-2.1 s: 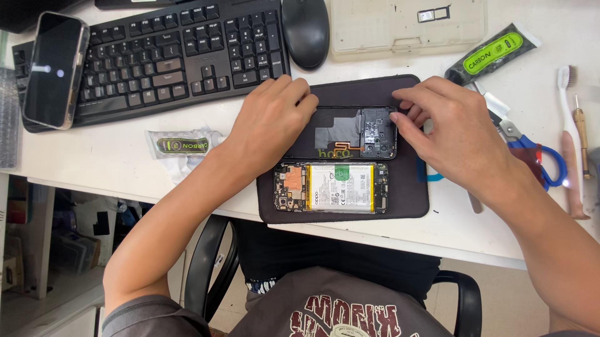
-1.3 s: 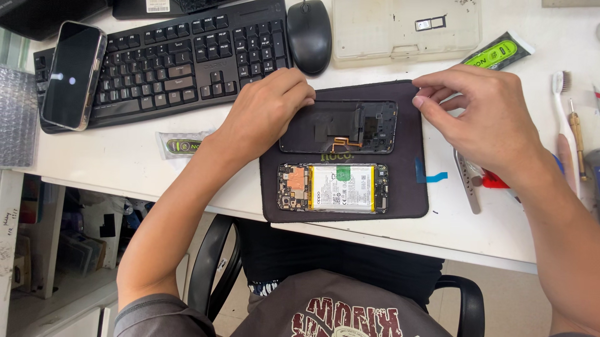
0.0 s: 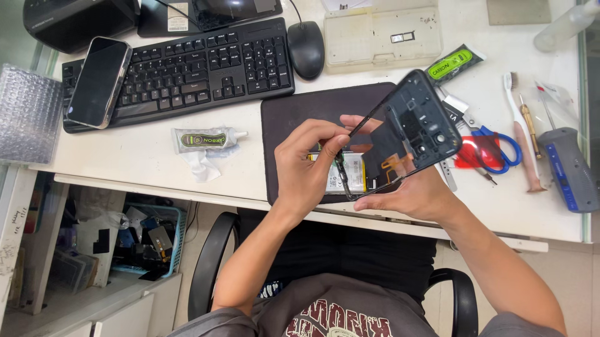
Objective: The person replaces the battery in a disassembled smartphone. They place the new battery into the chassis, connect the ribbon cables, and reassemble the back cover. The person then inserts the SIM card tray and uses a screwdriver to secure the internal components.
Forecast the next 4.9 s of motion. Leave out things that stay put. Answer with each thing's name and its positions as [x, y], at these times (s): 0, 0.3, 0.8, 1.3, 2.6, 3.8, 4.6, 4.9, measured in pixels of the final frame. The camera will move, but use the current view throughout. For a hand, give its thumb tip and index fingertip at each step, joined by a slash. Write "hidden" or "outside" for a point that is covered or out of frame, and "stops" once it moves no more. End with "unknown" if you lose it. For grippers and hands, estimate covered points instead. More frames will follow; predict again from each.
black phone back frame with camera cover: [396, 137] [378, 137] [361, 140] [360, 138] [327, 178] [324, 178] [328, 176] [322, 173]
left hand: [345, 136]/[344, 132] [345, 141]/[347, 138] [344, 148]/[346, 143] [311, 150]/[324, 135] [284, 198]/[273, 165] [295, 204]/[295, 156] [298, 204]/[294, 150] [299, 204]/[293, 150]
right hand: [354, 212]/[354, 121] [349, 211]/[342, 126] [353, 211]/[339, 132] [373, 196]/[357, 125] [356, 207]/[345, 150] [358, 206]/[345, 154] [360, 211]/[346, 161] [357, 210]/[346, 174]

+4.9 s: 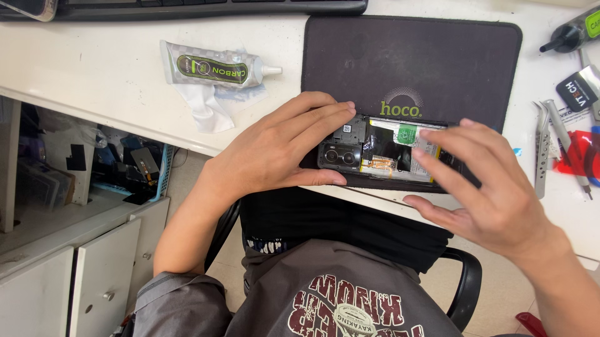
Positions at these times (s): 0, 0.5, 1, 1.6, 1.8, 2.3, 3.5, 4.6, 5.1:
black phone back frame with camera cover: [389, 149] [388, 149] [383, 151] [378, 151] [376, 150] [377, 149] [381, 150] [384, 152] [387, 152]
left hand: [344, 184]/[352, 108] [341, 181]/[348, 107] [341, 186]/[343, 109] [341, 188]/[343, 105] [341, 187]/[341, 104] [342, 184]/[339, 102] [341, 185]/[342, 104] [343, 189]/[347, 108] [344, 189]/[352, 107]
right hand: [412, 197]/[417, 153] [374, 179]/[364, 176] [369, 176]/[368, 173] [371, 169]/[365, 174] [370, 170]/[366, 172] [367, 177]/[365, 174] [371, 175]/[365, 173] [368, 177]/[361, 179] [377, 186]/[367, 183]

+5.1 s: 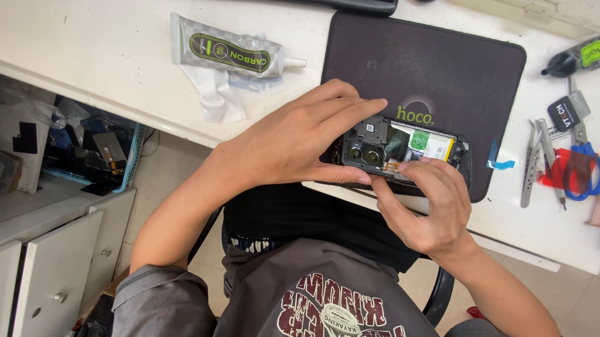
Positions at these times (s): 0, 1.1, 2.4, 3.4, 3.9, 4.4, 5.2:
left hand: [361, 185]/[382, 101] [361, 185]/[378, 99] [356, 185]/[377, 107] [347, 182]/[359, 168] [345, 188]/[361, 164] [359, 180]/[366, 161] [359, 186]/[380, 170]
right hand: [384, 184]/[378, 181] [378, 175]/[380, 172] [374, 182]/[374, 172] [374, 182]/[376, 170] [375, 181]/[378, 167] stops

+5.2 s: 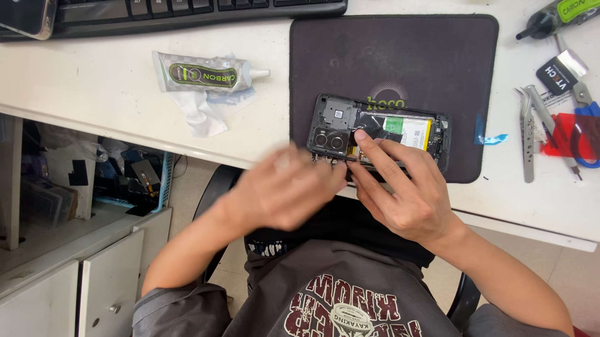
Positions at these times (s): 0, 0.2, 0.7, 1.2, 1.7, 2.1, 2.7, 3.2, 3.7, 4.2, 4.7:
black phone back frame with camera cover: [380, 134] [378, 137] [379, 136] [376, 141] [378, 143] [379, 146] [374, 152] [379, 172] [383, 158] stops
open smartphone chassis with battery: [378, 143] [378, 143] [378, 143] [378, 143] [378, 143] [377, 148] [372, 155] [377, 173] [381, 161] stops
left hand: [334, 179]/[345, 162] [325, 171]/[334, 83] [326, 178]/[347, 94] [324, 174]/[355, 85] [325, 179]/[349, 104] [328, 179]/[345, 121] [333, 189]/[357, 144] [342, 202]/[362, 160] [351, 182]/[376, 151] [354, 182]/[381, 151] [358, 180]/[381, 150]
right hand: [361, 174]/[356, 159] [357, 177]/[353, 160] [372, 180]/[366, 167] [371, 174]/[373, 161] [368, 179]/[372, 168] [401, 189]/[413, 123] [392, 195]/[397, 132] [400, 198]/[395, 166] [408, 182]/[395, 146] [409, 181]/[394, 164] [413, 181]/[396, 165]

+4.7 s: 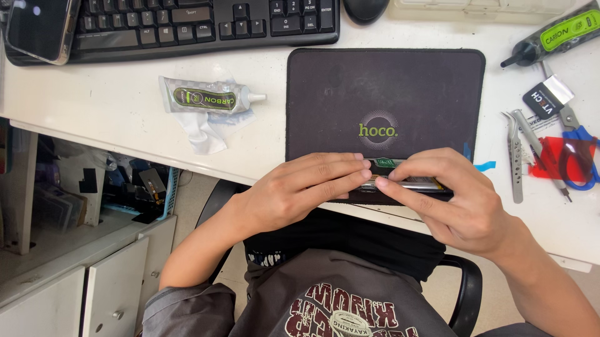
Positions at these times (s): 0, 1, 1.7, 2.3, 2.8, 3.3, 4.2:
black phone back frame with camera cover: [375, 175] [377, 180] [379, 178] [385, 180] [387, 183] [379, 185] [367, 186]
open smartphone chassis with battery: [375, 176] [378, 180] [379, 178] [386, 179] [388, 183] [380, 184] [367, 186]
left hand: [348, 196]/[367, 170] [357, 197]/[368, 181] [360, 194]/[368, 178] [364, 196]/[372, 182] [366, 197]/[379, 184] [360, 207]/[357, 186] [353, 205]/[352, 186]
right hand: [402, 197]/[383, 183] [389, 204]/[384, 187] [395, 193]/[399, 184] [429, 190]/[422, 184] [428, 203]/[413, 189] [398, 203]/[386, 196] [371, 200]/[368, 192]

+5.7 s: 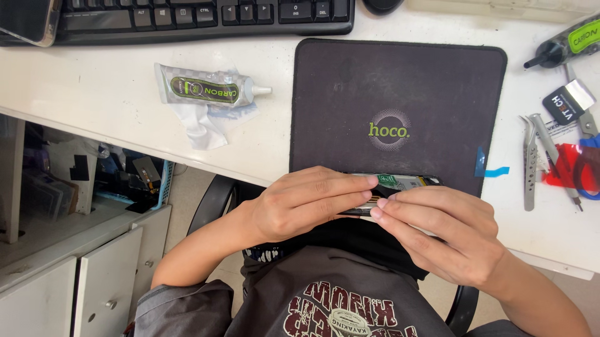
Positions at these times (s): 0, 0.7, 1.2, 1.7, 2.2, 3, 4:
black phone back frame with camera cover: [377, 197] [375, 191] [373, 193] [377, 192] [380, 193] [380, 191] [398, 226]
open smartphone chassis with battery: [377, 196] [375, 191] [373, 193] [377, 191] [380, 194] [380, 192] [398, 222]
left hand: [354, 214]/[366, 187] [355, 205]/[365, 179] [354, 208]/[364, 187] [352, 208]/[363, 199] [356, 205]/[365, 188] [359, 204]/[366, 187] [351, 213]/[359, 206]
right hand: [375, 217]/[378, 212] [378, 207]/[374, 205] [383, 205]/[382, 192] [382, 208]/[376, 201] [383, 204]/[399, 181] [398, 198]/[401, 180] [434, 224]/[443, 224]

